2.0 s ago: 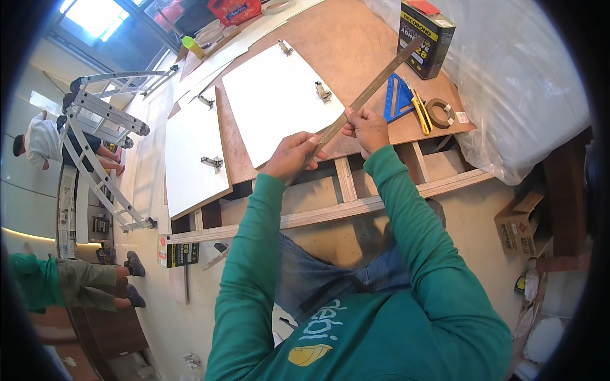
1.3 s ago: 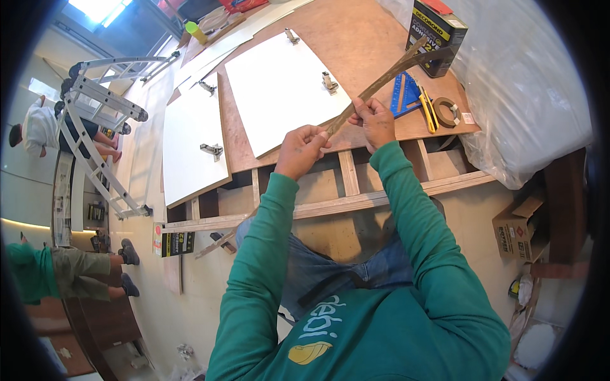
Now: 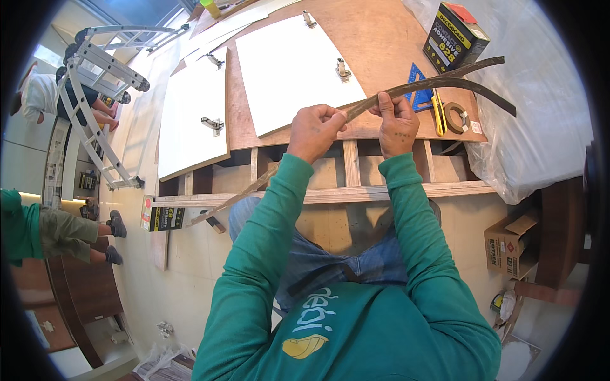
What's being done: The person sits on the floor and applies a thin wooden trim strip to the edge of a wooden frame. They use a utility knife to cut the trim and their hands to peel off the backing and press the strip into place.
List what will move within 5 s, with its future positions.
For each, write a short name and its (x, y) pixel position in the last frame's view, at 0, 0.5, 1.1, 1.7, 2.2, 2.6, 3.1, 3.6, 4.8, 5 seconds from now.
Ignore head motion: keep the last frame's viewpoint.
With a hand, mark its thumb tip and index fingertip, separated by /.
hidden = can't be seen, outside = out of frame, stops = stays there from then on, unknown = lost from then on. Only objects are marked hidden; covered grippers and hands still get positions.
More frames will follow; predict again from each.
long brown trim strip: (349, 114) (340, 123) (323, 129) (268, 139) (257, 148) (259, 144) (258, 146) (260, 145) (303, 131) (330, 133)
short curved brown trim strip: (446, 82) (398, 95) (398, 63) stops
yellow utility knife: (437, 112) (437, 112) (437, 115) (425, 118) (377, 102) (383, 104) (382, 102) (384, 104) (444, 83) (430, 131)
left hand: (343, 115)/(341, 121) (332, 125)/(328, 130) (317, 129)/(317, 136) (266, 141)/(264, 148) (250, 147)/(248, 154) (251, 146)/(250, 152) (253, 147)/(252, 153) (252, 145)/(251, 150) (300, 132)/(299, 138) (323, 132)/(320, 137)
right hand: (381, 94)/(378, 101) (371, 113)/(369, 121) (432, 86)/(442, 90) (419, 101)/(424, 101) (366, 105)/(378, 102) (368, 107)/(376, 108) (371, 106)/(378, 110) (370, 107)/(378, 111) (426, 60)/(431, 70) (409, 90)/(411, 103)

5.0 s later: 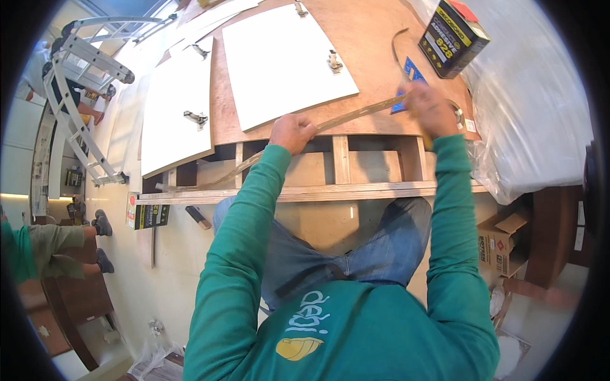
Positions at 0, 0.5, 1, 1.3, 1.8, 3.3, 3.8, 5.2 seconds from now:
yellow utility knife: (425, 129) (343, 150) (324, 136) (324, 135) (320, 133) (320, 133) (321, 135) (387, 141)
left hand: (312, 126)/(308, 132) (312, 129)/(305, 129) (313, 130)/(308, 129) (314, 129)/(307, 129) (314, 135)/(310, 130) (313, 134)/(311, 130) (313, 133)/(311, 131) (300, 133)/(304, 124)
right hand: (405, 85)/(406, 98) (331, 139)/(339, 147) (324, 148)/(330, 147) (324, 148)/(330, 145) (322, 145)/(325, 147) (323, 148)/(326, 149) (326, 152)/(327, 152) (355, 137)/(366, 145)

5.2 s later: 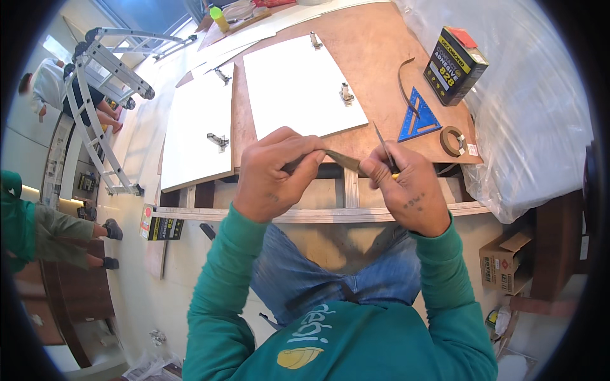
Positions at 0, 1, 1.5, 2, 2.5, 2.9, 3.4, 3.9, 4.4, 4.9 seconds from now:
long brown trim strip: (334, 155) (194, 295) (248, 161) (250, 158) (256, 158) (255, 160) (254, 161) (255, 161) (252, 156) (239, 218)
yellow utility knife: (392, 167) (318, 148) (287, 142) (330, 141) (383, 126) (382, 126) (381, 127) (384, 129) (392, 146) (460, 134)
short straight brown trim strip: hidden (347, 133) (325, 141) (318, 145) (319, 145) (319, 142) (319, 144) (319, 142) (328, 139) (401, 84)
left hand: (319, 159)/(322, 152) (266, 177)/(252, 174) (266, 161)/(262, 165) (265, 161)/(261, 166) (270, 161)/(263, 164) (271, 163)/(261, 161) (268, 163)/(257, 164) (269, 162)/(257, 164) (262, 157)/(260, 154) (295, 155)/(294, 149)
right hand: (364, 164)/(374, 170) (313, 154)/(318, 150) (281, 153)/(288, 151) (326, 138)/(328, 132) (368, 130)/(377, 127) (368, 130)/(377, 126) (367, 134)/(377, 130) (368, 133)/(379, 131) (377, 129)/(385, 127) (464, 109)/(463, 109)

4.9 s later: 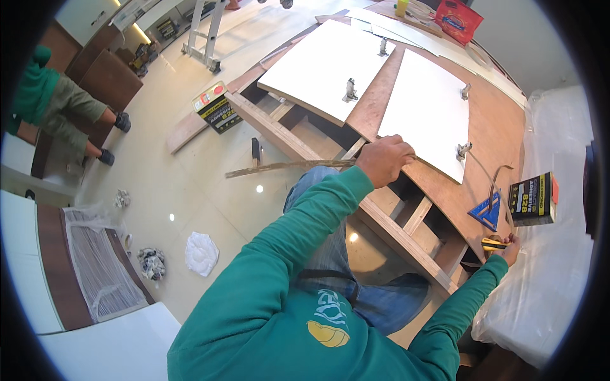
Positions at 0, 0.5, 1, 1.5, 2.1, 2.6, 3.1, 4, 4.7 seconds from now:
long brown trim strip: (319, 164) (335, 165) (423, 202) (405, 194) (418, 189) (417, 199) (424, 216) (400, 229) (415, 198)
yellow utility knife: (496, 245) (463, 242) (458, 252) (461, 274) (448, 273) (452, 263) (472, 269) stops
short straight brown trim strip: (486, 174) (471, 189) stops
left hand: (411, 159)/(411, 153) (423, 183)/(421, 180) (420, 209)/(416, 196) (382, 180)/(382, 171) (375, 177)/(377, 167) (382, 191)/(384, 179) (388, 208)/(385, 197) (338, 208)/(341, 196) (399, 210)/(397, 214)
right hand: (512, 232)/(510, 231) (475, 214)/(471, 213) (471, 227)/(469, 233) (475, 249)/(471, 254) (462, 249)/(466, 256) (454, 245)/(472, 246) (427, 238)/(436, 232) (420, 255)/(427, 245) (413, 244)/(407, 234)

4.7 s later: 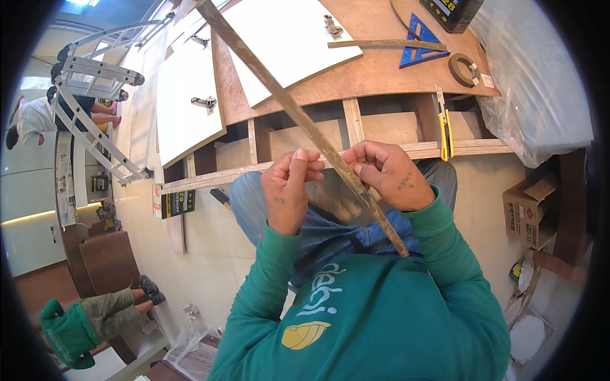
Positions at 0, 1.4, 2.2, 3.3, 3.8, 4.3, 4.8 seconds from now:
long brown trim strip: (310, 129) (287, 93) (317, 83) (307, 97) (309, 105) (305, 89) (338, 39)
short straight brown trim strip: (388, 43) (368, 82) (340, 129) (320, 117) (322, 124) (320, 121) (332, 51)
left hand: (306, 154)/(317, 155) (258, 76)/(287, 76) (300, 62)/(326, 70) (279, 66)/(299, 60) (285, 71)/(298, 61) (291, 67)/(306, 64) (330, 51)/(334, 69)
right hand: (354, 167)/(341, 163) (358, 77)/(361, 75) (329, 116)/(337, 112) (348, 164)/(340, 164) (346, 174)/(337, 166) (343, 179)/(335, 171) (328, 187)/(328, 176)

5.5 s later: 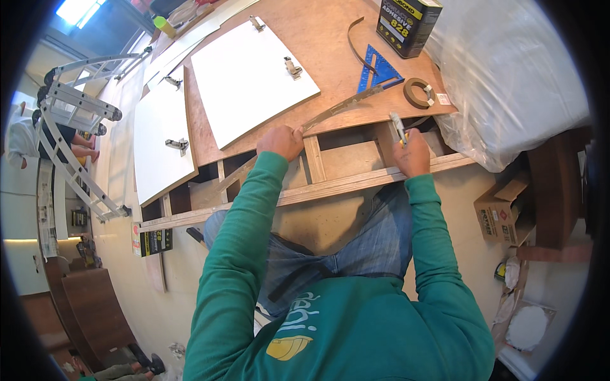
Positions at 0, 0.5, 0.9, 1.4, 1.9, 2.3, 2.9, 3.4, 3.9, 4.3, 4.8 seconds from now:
long brown trim strip: (307, 127) (308, 123) (309, 124) (308, 124) (306, 125) (305, 122) (321, 133) (242, 174) (327, 159) (132, 132) (224, 188)
yellow utility knife: (402, 138) (321, 130) (312, 131) (308, 131) (307, 129) (308, 130) (359, 122) (352, 164) (352, 183) (380, 168) (395, 191)
short straight brown trim strip: (250, 165) (242, 169) (241, 168) (241, 171) (239, 176) (233, 181) (224, 178) (212, 175) (217, 182) (221, 188) (227, 196)
left hand: (300, 129)/(290, 142) (301, 126)/(286, 140) (302, 127)/(284, 140) (302, 126)/(285, 142) (301, 128)/(286, 142) (300, 127)/(282, 138) (311, 132)/(315, 151) (323, 169)/(302, 172) (326, 145)/(326, 142) (131, 130)/(140, 105) (159, 117)/(167, 93)
right hand: (398, 138)/(407, 134) (319, 141)/(330, 139) (316, 146)/(323, 140) (311, 140)/(317, 143) (311, 140)/(316, 144) (318, 145)/(323, 148) (336, 128)/(337, 119) (347, 172)/(355, 161) (335, 159)/(329, 162) (367, 175)/(372, 172) (380, 201)/(378, 196)

